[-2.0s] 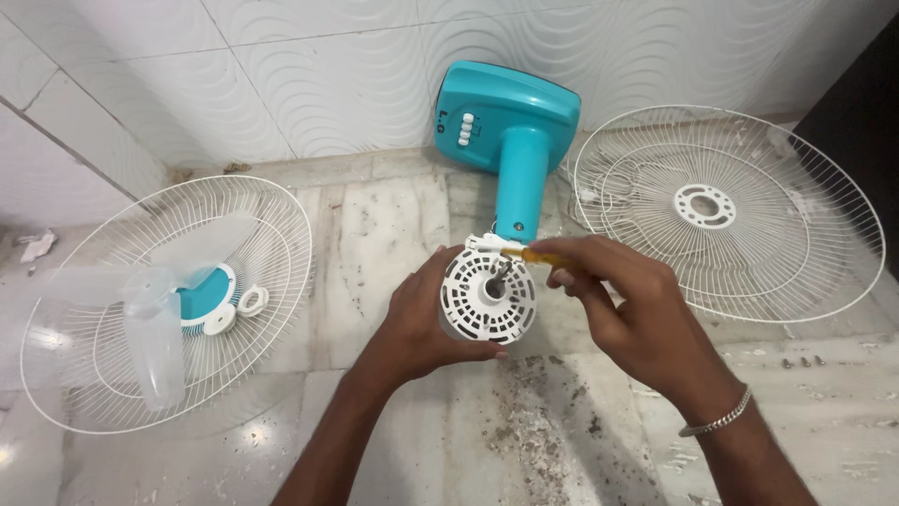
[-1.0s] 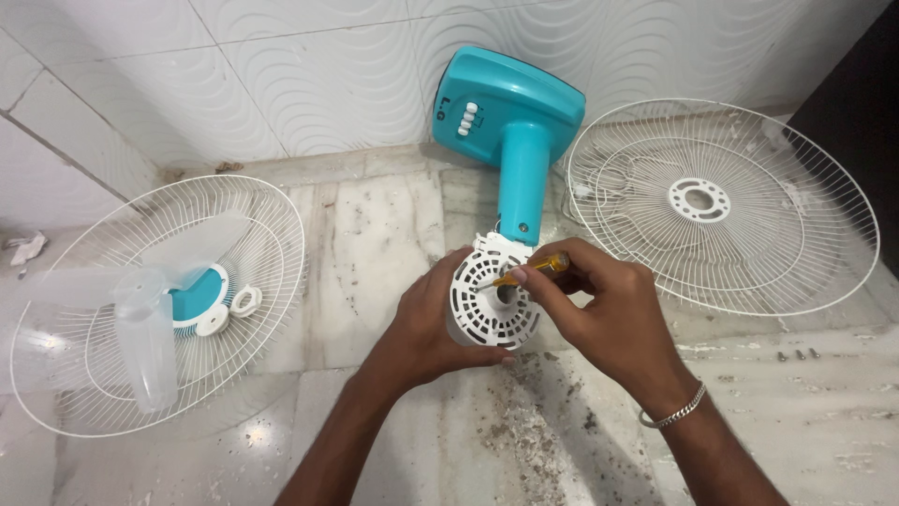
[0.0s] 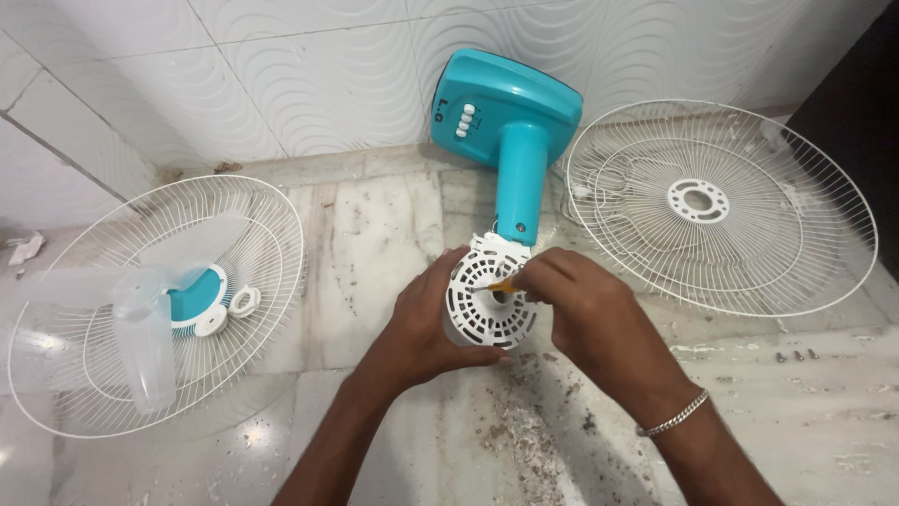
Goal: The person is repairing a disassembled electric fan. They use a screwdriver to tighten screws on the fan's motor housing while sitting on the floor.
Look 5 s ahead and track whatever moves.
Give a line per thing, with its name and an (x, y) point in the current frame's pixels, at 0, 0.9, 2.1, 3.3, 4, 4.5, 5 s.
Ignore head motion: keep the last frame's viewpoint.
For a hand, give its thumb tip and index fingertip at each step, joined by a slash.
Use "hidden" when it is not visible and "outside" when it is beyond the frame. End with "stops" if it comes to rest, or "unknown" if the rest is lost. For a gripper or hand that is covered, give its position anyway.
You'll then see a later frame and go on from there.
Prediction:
yellow-handled screwdriver: (506, 285) (520, 275) (503, 282) (615, 256) (606, 299) (600, 319) (598, 325)
right hand: (546, 293)/(519, 283) (523, 286)/(534, 277) (550, 290)/(524, 274) (619, 270)/(629, 260) (609, 314)/(615, 297) (606, 333)/(602, 307) (587, 346)/(600, 316)

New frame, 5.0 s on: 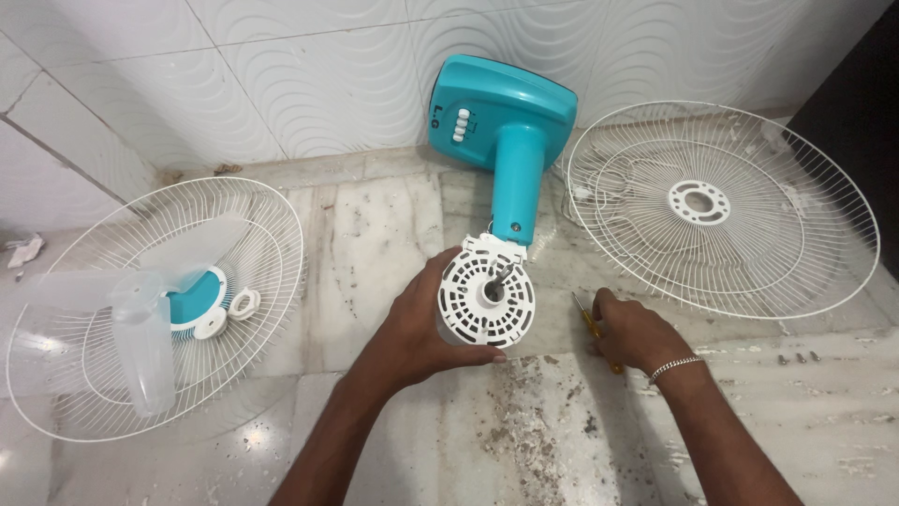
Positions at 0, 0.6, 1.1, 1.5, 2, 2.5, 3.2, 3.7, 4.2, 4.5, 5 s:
small metal screw: (462, 288) (462, 288) (462, 288) (483, 292) (485, 294) (489, 292) (491, 292) (485, 294) (489, 296) (489, 295) (523, 263)
right hand: (586, 349)/(599, 319) (589, 334)/(602, 317) (567, 246)/(571, 243) (488, 308)/(495, 290) (489, 305)/(493, 296) (488, 310)/(497, 298) (491, 307)/(498, 295) (492, 310)/(493, 296) (489, 313)/(496, 299) (491, 309)/(498, 297) (525, 273)/(531, 264)

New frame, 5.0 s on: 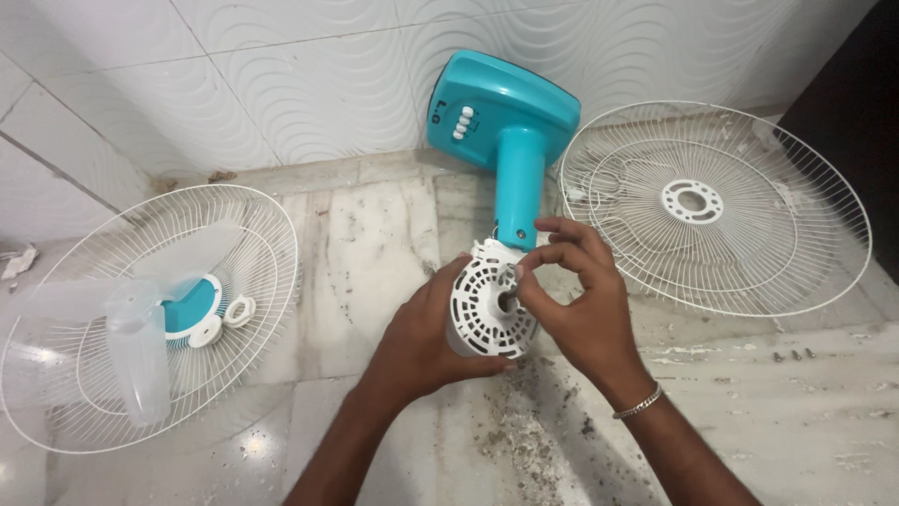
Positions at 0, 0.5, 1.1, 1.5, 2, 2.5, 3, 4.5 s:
small metal screw: (517, 268) (558, 250) (659, 257) (779, 323) (766, 358) (753, 357) (750, 354) hidden
left hand: (511, 374)/(466, 259) (486, 361)/(449, 257) (491, 358)/(450, 251) (491, 359)/(449, 254) (482, 356)/(437, 255) stops
right hand: (520, 278)/(525, 269) (565, 263)/(567, 257) (677, 267)/(675, 247) (775, 335)/(783, 322) (769, 370)/(776, 361) (755, 361)/(764, 356) (750, 359)/(763, 353) (748, 303)/(726, 302)

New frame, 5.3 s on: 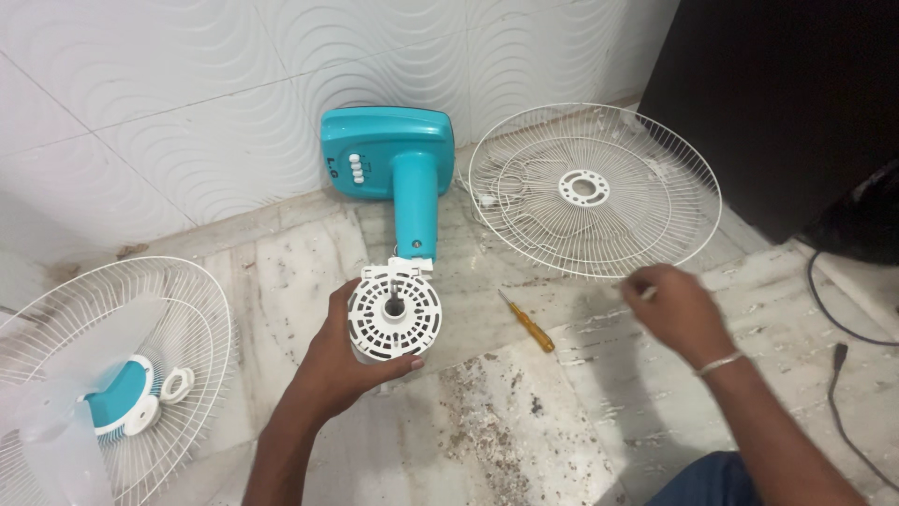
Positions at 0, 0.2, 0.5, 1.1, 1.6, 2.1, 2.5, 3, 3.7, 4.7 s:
yellow-handled screwdriver: (527, 322) (527, 322) (527, 322) (527, 322) (527, 322) (524, 325) (498, 292) (467, 290) (474, 272) (453, 257)
teal fan body with white motor housing: (414, 214) (416, 214) (415, 216) (413, 220) (417, 220) (419, 233) (425, 238) (423, 234) stops
left hand: (418, 363)/(358, 282) (419, 365)/(360, 282) (421, 364)/(362, 281) (411, 374)/(361, 293) (454, 343)/(352, 288) (410, 371)/(350, 300) (438, 379)/(363, 304) (415, 397)/(368, 286) (421, 402)/(365, 288) (416, 404)/(372, 284)
right hand: (623, 290)/(625, 287) (651, 287)/(660, 286) (554, 312)/(555, 303) (498, 347)/(499, 305) (528, 305)/(541, 278) (539, 345)/(542, 328) (515, 311)/(517, 295) (479, 303)/(478, 290) (505, 271)/(503, 268) (476, 270)/(476, 263)

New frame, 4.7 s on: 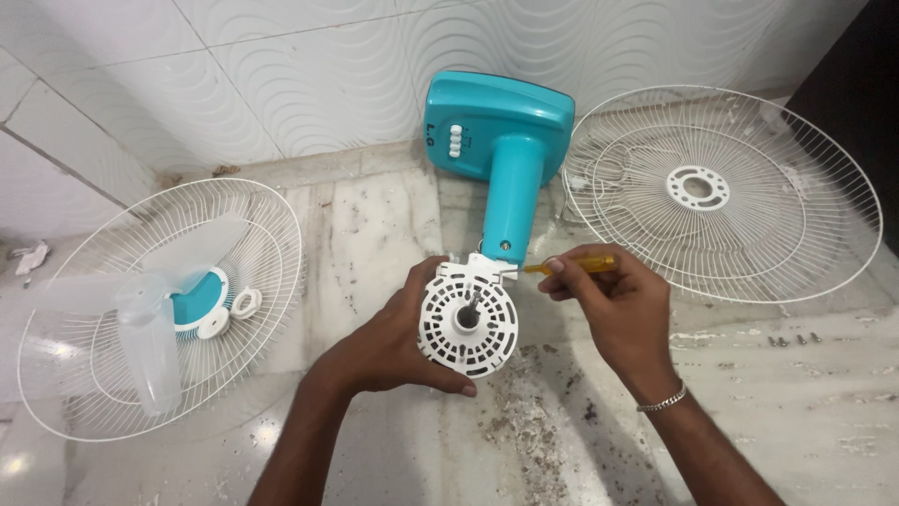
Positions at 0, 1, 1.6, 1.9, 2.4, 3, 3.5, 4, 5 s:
yellow-handled screwdriver: (562, 266) (539, 235) (540, 255) (546, 258) (616, 239) (543, 285) (534, 304) (531, 298) (586, 267)
right hand: (561, 266)/(561, 256) (535, 233)/(550, 205) (549, 237)/(547, 244) (555, 238)/(548, 253) (625, 219)/(615, 219) (508, 289)/(507, 282) (496, 305)/(494, 294) (499, 301)/(490, 300) (580, 227)/(552, 244)

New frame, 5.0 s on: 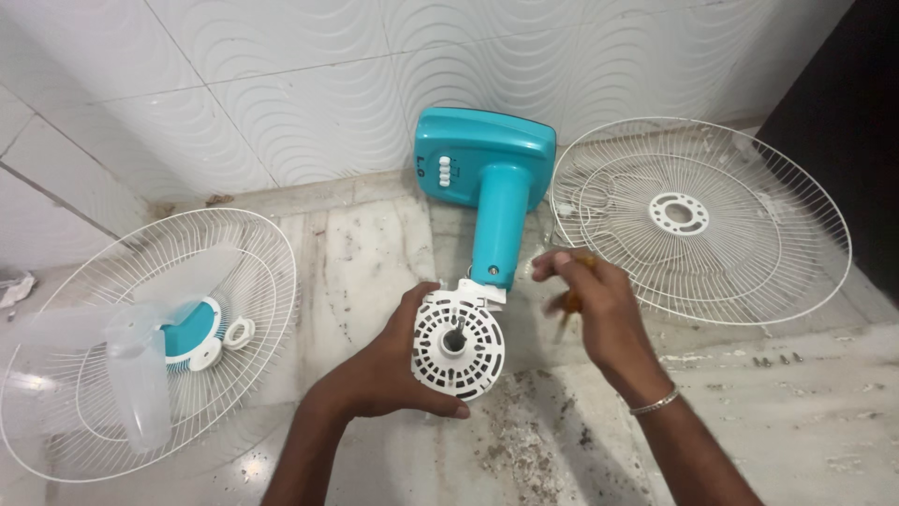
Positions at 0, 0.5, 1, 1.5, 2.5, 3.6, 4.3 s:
yellow-handled screwdriver: (575, 295) (540, 266) (527, 274) (528, 267) (526, 281) stops
left hand: (462, 414)/(431, 284) (463, 418)/(434, 285) (465, 423)/(438, 285) (465, 420)/(442, 286) (526, 390)/(429, 291) (497, 382)/(436, 295) (503, 346)/(436, 292)
right hand: (567, 256)/(541, 273) (537, 263)/(535, 260) (526, 270)/(526, 263) (523, 262)/(547, 230) (525, 268)/(532, 258) (529, 267)/(544, 251) (537, 259)/(532, 262)

